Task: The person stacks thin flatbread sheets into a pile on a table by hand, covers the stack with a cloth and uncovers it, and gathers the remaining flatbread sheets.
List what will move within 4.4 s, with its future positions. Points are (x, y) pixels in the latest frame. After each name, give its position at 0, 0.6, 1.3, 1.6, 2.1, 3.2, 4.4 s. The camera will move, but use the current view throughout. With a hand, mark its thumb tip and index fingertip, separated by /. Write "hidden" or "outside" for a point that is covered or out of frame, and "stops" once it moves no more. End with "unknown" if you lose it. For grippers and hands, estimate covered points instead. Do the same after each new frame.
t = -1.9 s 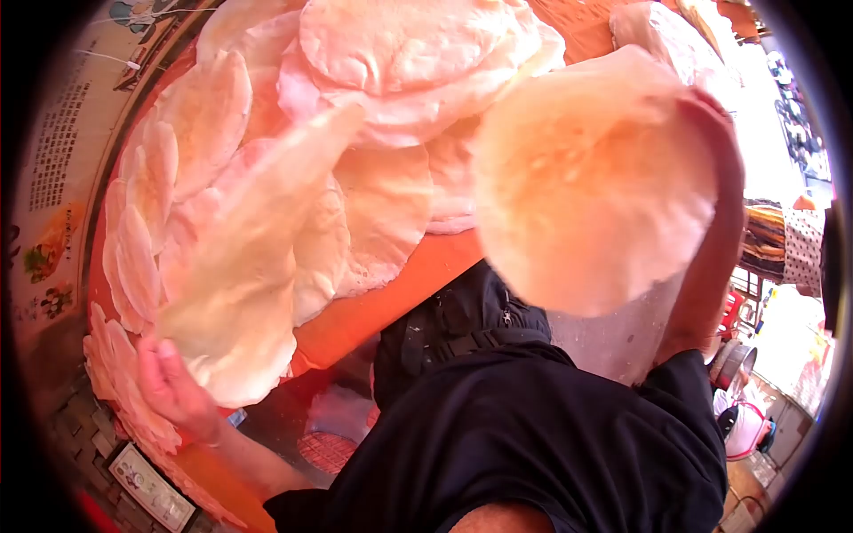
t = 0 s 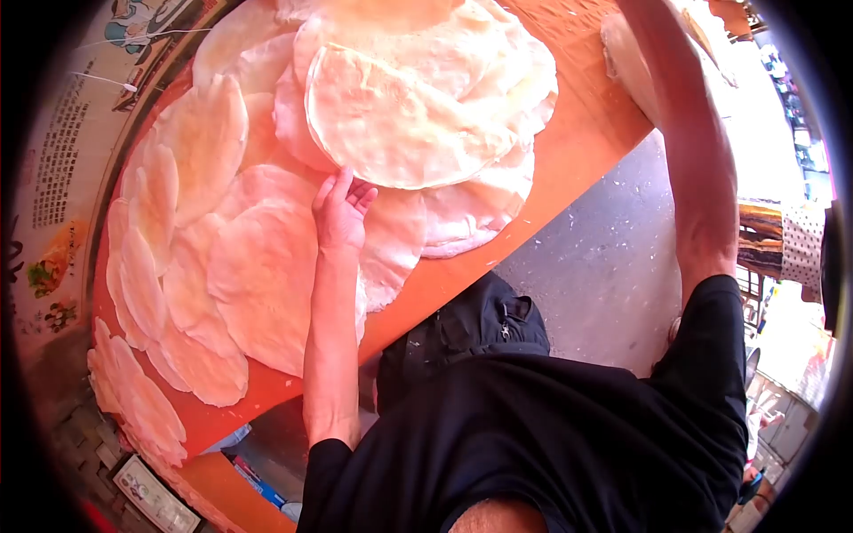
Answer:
thin round flatbread sheet: hidden (388, 115) (334, 193) (287, 214) (185, 136) (392, 82) hidden
thin round flatbread sheet: hidden (388, 94) (401, 89) (417, 92) (465, 59) hidden hidden
thin round flatbread sheet: (477, 200) (477, 200) (477, 200) (477, 200) (477, 200) (538, 165) (685, 109)
thin round flatbread sheet: (391, 243) (391, 243) (391, 243) (391, 243) (391, 243) (358, 215) (400, 89)

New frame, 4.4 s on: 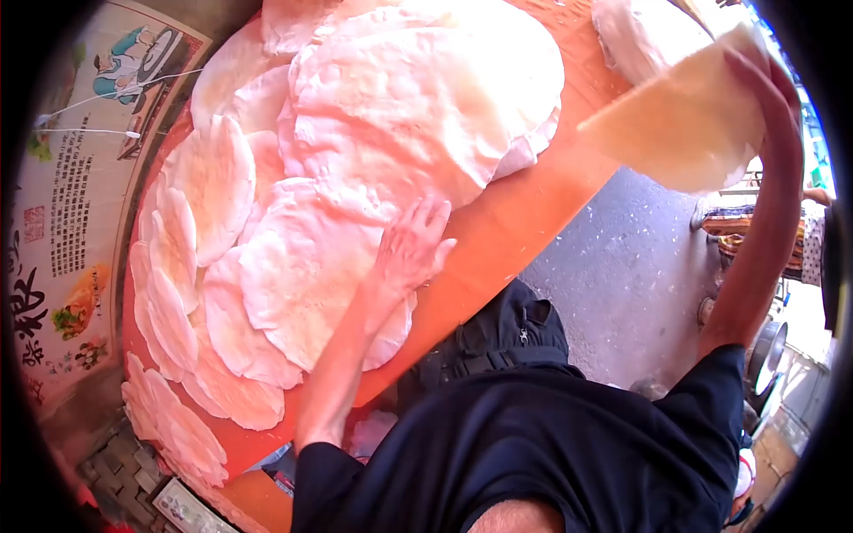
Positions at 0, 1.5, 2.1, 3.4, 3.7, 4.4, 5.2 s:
thin round flatbread sheet: (682, 117) (431, 71) hidden hidden hidden hidden hidden
thin round flatbread sheet: (320, 266) (219, 277) (410, 91) hidden hidden hidden hidden
thin round flatbread sheet: hidden hidden (518, 144) (440, 110) (404, 148) (380, 137) (353, 135)
left hand: (446, 223)/(446, 197) (150, 305)/(165, 281) (441, 188)/(432, 150) (368, 264)/(390, 246) (334, 225)/(369, 196) (373, 197)/(385, 195) (384, 211)/(383, 201)
right hand: (728, 62)/(723, 51) (539, 49)/(540, 61) (563, 123)/(560, 126) unknown

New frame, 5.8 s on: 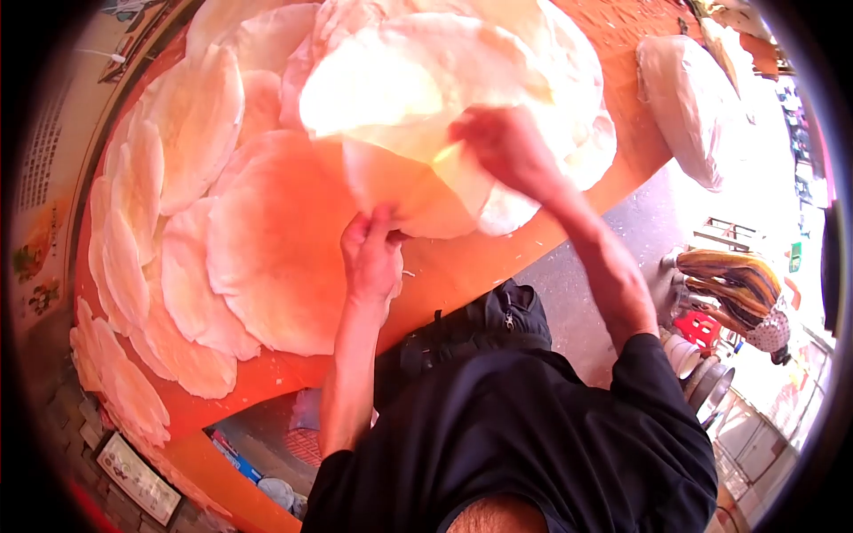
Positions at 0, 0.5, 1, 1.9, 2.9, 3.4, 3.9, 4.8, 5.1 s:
thin round flatbread sheet: (420, 87) (608, 25) (572, 31) (446, 74) (446, 74) hidden hidden hidden hidden
thin round flatbread sheet: (413, 187) (411, 111) (433, 121) (478, 145) stops
thin round flatbread sheet: (293, 247) (293, 247) (293, 247) (305, 256) (328, 200) (342, 189) outside hidden hidden
thin round flatbread sheet: hidden hidden hidden hidden hidden (348, 294) (340, 221) (388, 60) (415, 68)
thin round flatbread sheet: (197, 280) (197, 280) (197, 280) (197, 280) (197, 280) (197, 280) (197, 280) (197, 280) (207, 299)
left hand: (382, 203)/(396, 204) (369, 213)/(383, 216) unknown

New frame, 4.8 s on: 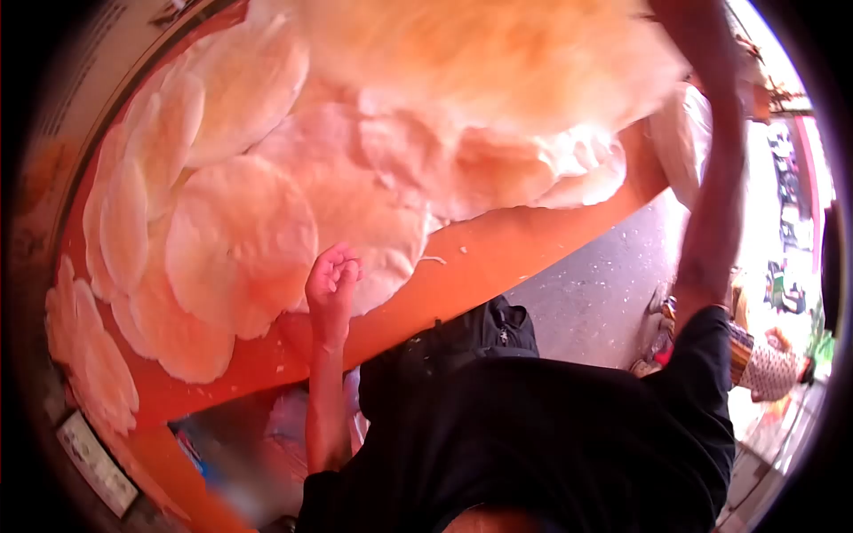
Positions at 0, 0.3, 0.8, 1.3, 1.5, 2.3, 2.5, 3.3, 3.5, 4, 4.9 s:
thin round flatbread sheet: (493, 56) (488, 74) (529, 74) (529, 74) (530, 68) (550, 71) (542, 71) hidden hidden hidden hidden
thin round flatbread sheet: (243, 243) (233, 252) (237, 243) (252, 251) (283, 253) (295, 246) (303, 233) (450, 141) (532, 70) (507, 95) hidden
thin round flatbread sheet: (367, 220) (367, 220) (359, 209) (385, 226) (391, 197) (391, 197) (391, 197) (391, 197) (376, 196) (372, 198) (426, 207)
left hand: (348, 263)/(344, 246) (309, 299)/(288, 279) (292, 298)/(284, 282) (244, 333)/(247, 323) (273, 327)/(276, 320) (263, 316)/(271, 311) (274, 292)/(285, 289) (333, 286)/(323, 274) (305, 275)/(290, 265) (291, 264)/(303, 250) (277, 284)/(275, 271)
right hand: outside (529, 118)/(528, 94) (411, 241)/(422, 256) (468, 228)/(485, 235) (593, 99)/(602, 112) (626, 100)/(634, 99) (578, 103)/(604, 77) (560, 62)/(549, 59) (617, 58)/(631, 51) (334, 296)/(334, 244) (433, 143)/(420, 145)

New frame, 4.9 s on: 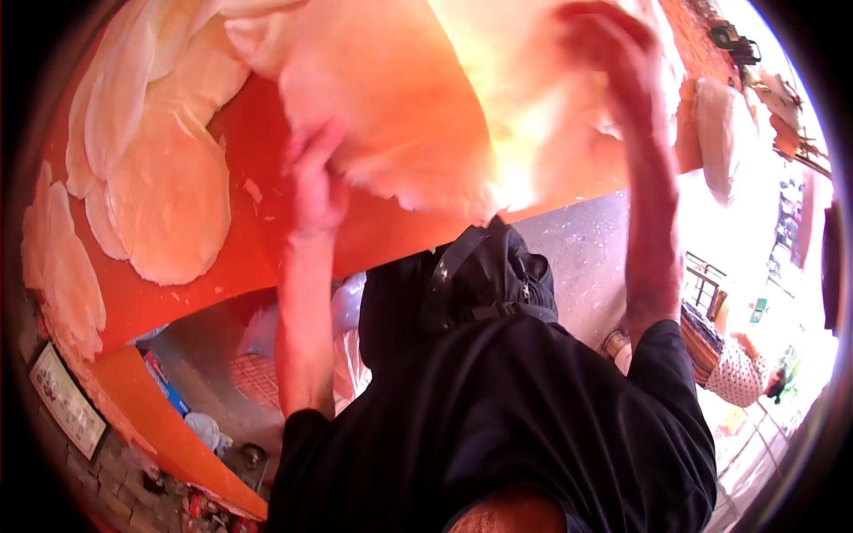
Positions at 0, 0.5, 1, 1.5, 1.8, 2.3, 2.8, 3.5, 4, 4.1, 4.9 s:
thin round flatbread sheet: (533, 87) (746, 63) (635, 17) (635, 17) (635, 17) (602, 28) (770, 141) (594, 57) (580, 67) stops
thin round flatbread sheet: (386, 107) (358, 95) (459, 20) hidden hidden hidden hidden hidden outside outside outside
left hand: (332, 128)/(332, 113) (268, 182)/(272, 165) (511, 87)/(501, 71) (461, 42)/(453, 25) (316, 85)/(285, 70) (315, 87)/(284, 74) (316, 87)/(286, 74) (312, 91)/(282, 77) (313, 90)/(285, 73) stops

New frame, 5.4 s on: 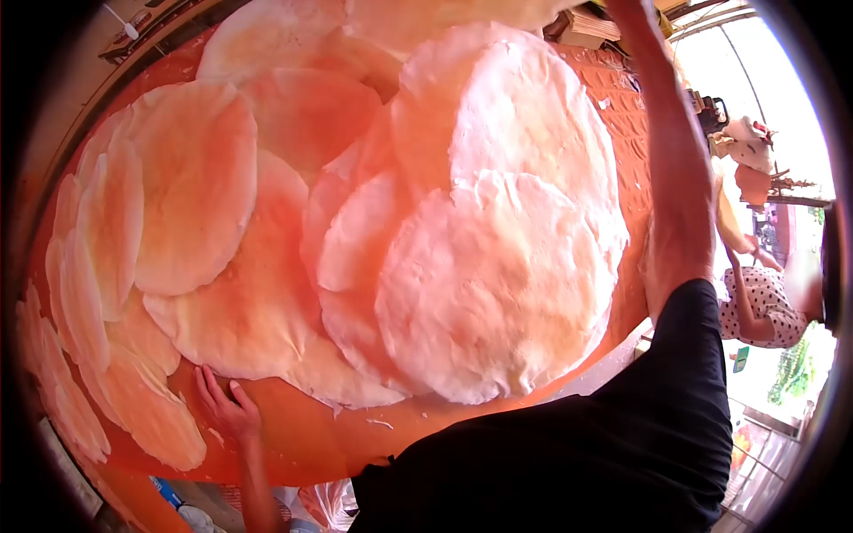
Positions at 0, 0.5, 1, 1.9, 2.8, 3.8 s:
thin round flatbread sheet: (453, 16) (536, 120) (499, 132) (499, 132) (499, 132) hidden
thin round flatbread sheet: hidden (421, 17) (438, 18) (495, 156) (426, 144) hidden
thin round flatbread sheet: (189, 184) (189, 184) (189, 184) (189, 184) (195, 205) (491, 212)
thin round flatbread sheet: (247, 293) (247, 293) (247, 293) (247, 293) (247, 293) (227, 266)
left hand: (228, 382)/(204, 366) (228, 384)/(204, 367) (226, 382)/(203, 364) (228, 384)/(205, 368) (228, 384)/(202, 369) (194, 355)/(178, 334)
right hand: outside (647, 121)/(652, 122) (516, 9)/(532, 9) (600, 152)/(602, 143) (224, 151)/(239, 145) (592, 294)/(598, 277)

